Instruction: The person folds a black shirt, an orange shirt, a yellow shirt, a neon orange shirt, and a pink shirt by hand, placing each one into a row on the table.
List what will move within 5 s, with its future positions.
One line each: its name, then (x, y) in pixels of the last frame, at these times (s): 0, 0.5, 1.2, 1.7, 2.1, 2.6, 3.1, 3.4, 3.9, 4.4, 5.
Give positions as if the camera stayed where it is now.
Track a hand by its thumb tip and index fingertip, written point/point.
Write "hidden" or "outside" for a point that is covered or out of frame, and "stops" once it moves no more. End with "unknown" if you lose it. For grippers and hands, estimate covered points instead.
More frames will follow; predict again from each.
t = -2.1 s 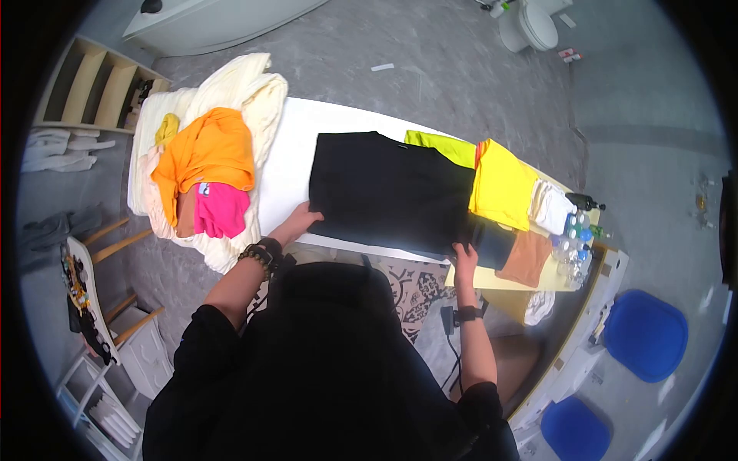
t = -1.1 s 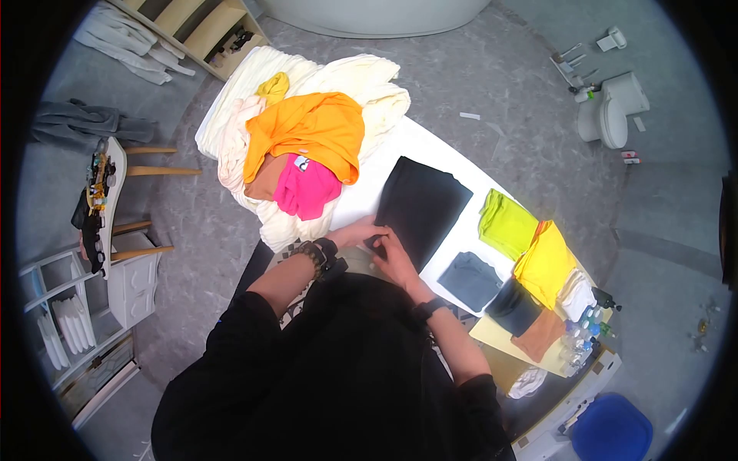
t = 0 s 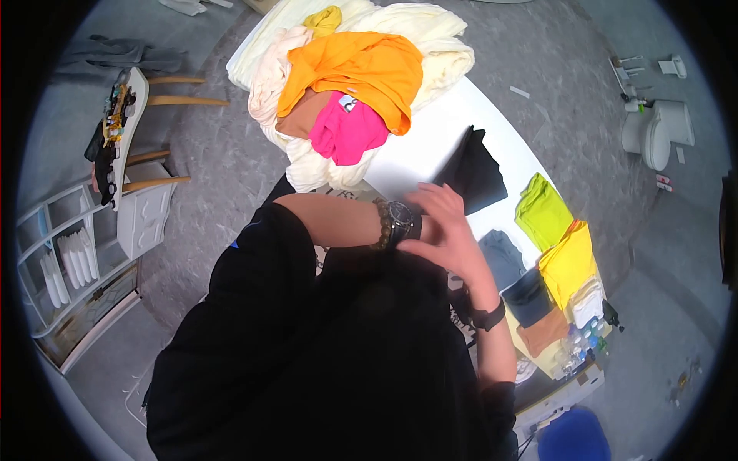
black shirt: (475, 175) (479, 173) (483, 175) (495, 179) (478, 196) (525, 234) (532, 250) (479, 189) (455, 175) (459, 175) (467, 185)
left hand: (484, 244)/(490, 235) (456, 221)/(457, 217) (459, 221)/(459, 218) (456, 190)/(469, 191) (427, 193)/(438, 191) (470, 190)/(487, 192) (492, 165)/(509, 177) (448, 136)/(457, 130) (418, 183)/(438, 168) (401, 170)/(403, 143) (429, 167)/(429, 172)
right hand: (410, 232)/(415, 201) (400, 244)/(402, 205) (471, 233)/(481, 224) (472, 234)/(478, 222) (486, 258)/(489, 236) (520, 272)/(530, 256) (507, 303)/(520, 282) (470, 249)/(472, 237) (472, 218)/(473, 221) (471, 217)/(475, 217) (488, 220)/(495, 208)

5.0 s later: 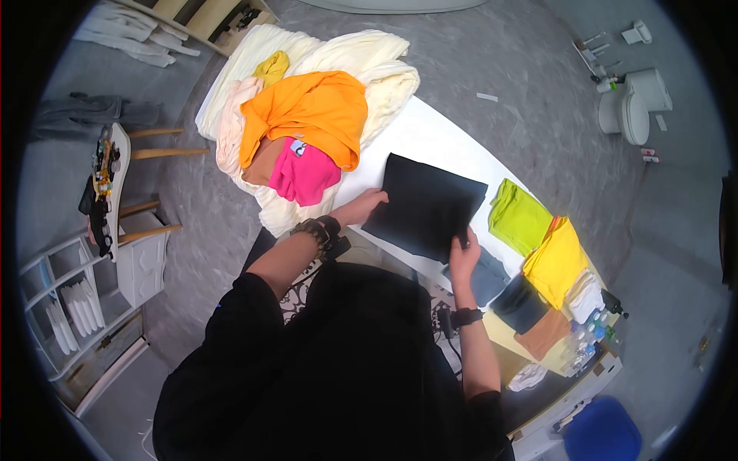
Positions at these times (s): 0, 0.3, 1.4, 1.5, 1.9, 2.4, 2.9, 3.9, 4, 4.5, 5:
black shirt: (424, 207) (412, 197) (423, 196) (429, 195) (454, 174) (468, 149) stops
orange shirt: (309, 111) (309, 111) (309, 111) (309, 111) (309, 111) (310, 110) (305, 103) (556, 219) (560, 238) (542, 255) (409, 262)
left hand: (389, 195)/(390, 200) (396, 199)/(403, 200) (396, 219)/(414, 203) (402, 215)/(422, 199) (423, 193)/(436, 182) (273, 124)/(272, 107) (220, 82)/(224, 78) unknown
right hand: (454, 237)/(461, 224) (382, 243)/(388, 219) (433, 232)/(447, 206) (438, 229)/(454, 205) (460, 208)/(479, 186) (420, 202)/(430, 187) (373, 134)/(376, 133) unknown

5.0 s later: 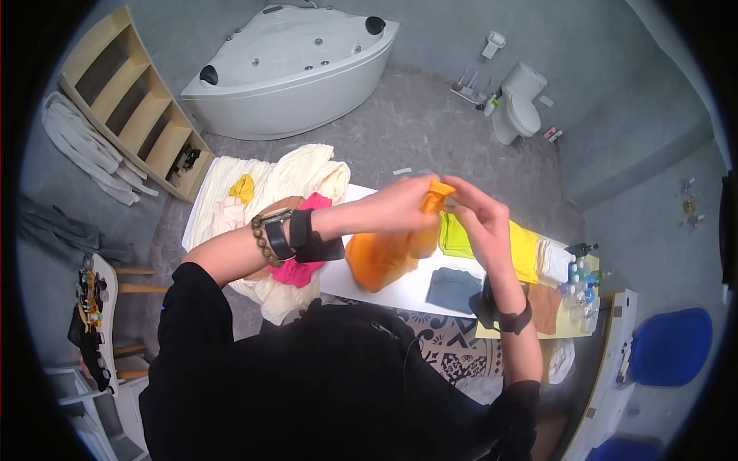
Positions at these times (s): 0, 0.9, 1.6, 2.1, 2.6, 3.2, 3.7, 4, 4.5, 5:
orange shirt: (390, 251) (418, 245) (399, 255) (405, 260) (427, 270) (464, 270) (454, 267) (450, 244) (470, 231) (453, 238)
left hand: (434, 228)/(440, 195) (373, 205)/(376, 198) (319, 228)/(314, 224) (315, 229)/(311, 219) (355, 239)/(353, 232) (417, 251)/(413, 242) (425, 240)/(433, 234) (404, 185)/(430, 190) (401, 141)/(414, 146) (400, 171)/(408, 169)
right hand: (459, 203)/(446, 180) (471, 270)/(486, 271) (488, 268)/(492, 261) (496, 274)/(499, 270) (522, 278)/(528, 263) (545, 273)/(545, 258) (539, 275)/(538, 271) (537, 261)/(541, 262) (544, 241)/(555, 245) (555, 270)/(567, 279)

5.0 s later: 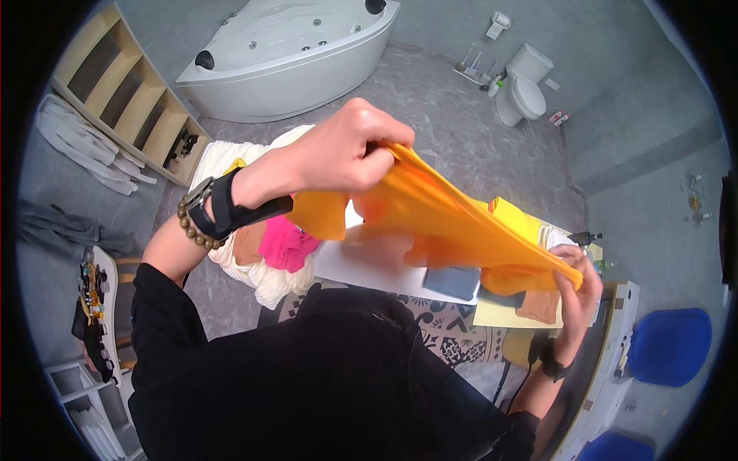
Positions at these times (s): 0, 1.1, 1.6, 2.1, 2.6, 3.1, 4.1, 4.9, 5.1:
orange shirt: (444, 225) (398, 231) (395, 236) (396, 238) (429, 199) (424, 236) (405, 225) (392, 233) (389, 234)
left hand: (376, 153)/(385, 151) (363, 205)/(366, 195) (357, 284)/(344, 292) (350, 282)/(351, 284) (351, 166)/(359, 169) (336, 225)/(336, 235) (352, 208)/(356, 215) (348, 232)/(347, 228) (346, 226)/(341, 219)
right hand: (555, 266)/(567, 276) (455, 239)/(462, 228) (419, 310)/(427, 306) (423, 303)/(421, 303) (513, 211)/(500, 213) (521, 265)/(510, 257) (469, 239)/(469, 239) (462, 244)/(470, 237) (456, 245)/(458, 244)

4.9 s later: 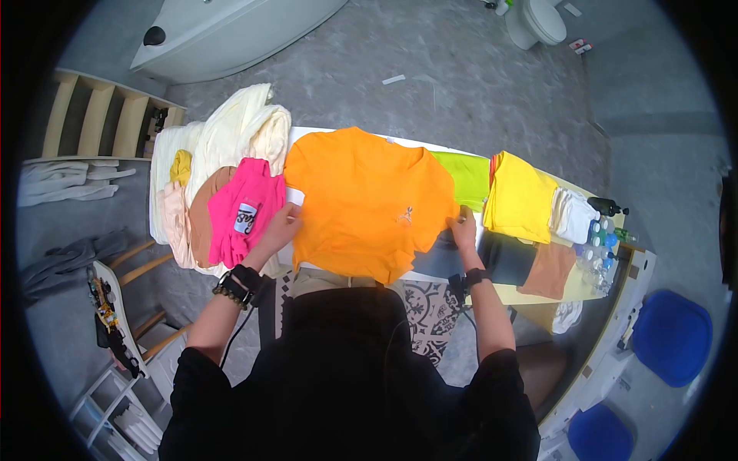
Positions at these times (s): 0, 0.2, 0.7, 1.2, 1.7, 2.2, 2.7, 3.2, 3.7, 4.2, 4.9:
left hand: (301, 221)/(300, 214) (304, 205)/(299, 196) (306, 182)/(287, 177) (305, 169)/(303, 163) (288, 170)/(293, 144) (339, 199)/(350, 186) (334, 222)/(345, 206) (333, 219)/(343, 204) (412, 206)/(415, 183) (417, 178)/(420, 177) (330, 239)/(333, 227)
right hand: (451, 216)/(463, 205) (443, 218)/(448, 215) (470, 217)/(468, 208) (448, 218)/(444, 214) (463, 218)/(469, 208) (428, 220)/(434, 203) (418, 201)/(428, 174) (442, 195)/(449, 184) (451, 190)/(446, 181) (459, 176)/(451, 179) (398, 256)/(403, 246)

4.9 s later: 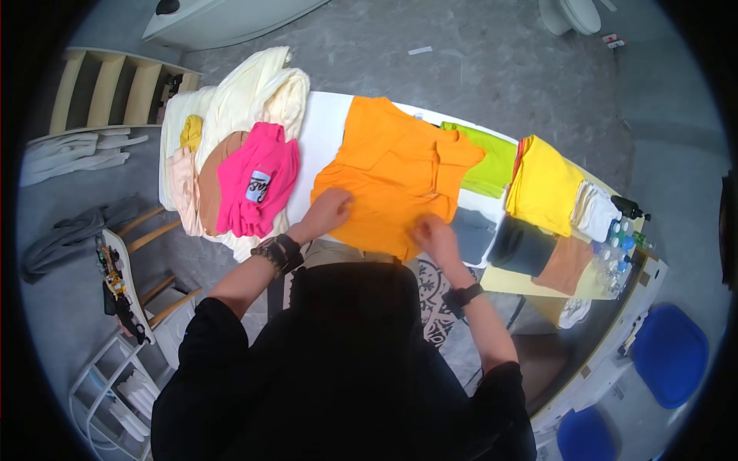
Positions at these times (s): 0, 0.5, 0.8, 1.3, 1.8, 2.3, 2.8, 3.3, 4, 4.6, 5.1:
orange shirt: (395, 175) (380, 184) (369, 206) (371, 211) (361, 230) (342, 289) (371, 228) (388, 187) (393, 187) (389, 186) (378, 186)
left hand: (346, 211)/(349, 199) (318, 225)/(323, 218) (305, 237)/(310, 235) (305, 241)/(308, 233) (262, 235)/(264, 228) (219, 294)/(241, 295) (265, 219)/(279, 225) (323, 129)/(326, 130) (330, 192)/(312, 180) (323, 202)/(327, 192) (324, 211)/(331, 196)
right hand: (416, 234)/(422, 224) (399, 257)/(404, 252) (387, 301)/(393, 302) (430, 288)/(429, 277) (493, 310)/(498, 293) (473, 370)/(465, 362) (470, 297)/(468, 292) (487, 187)/(485, 180) (463, 220)/(477, 216) (434, 244)/(438, 245) (460, 227)/(455, 220)

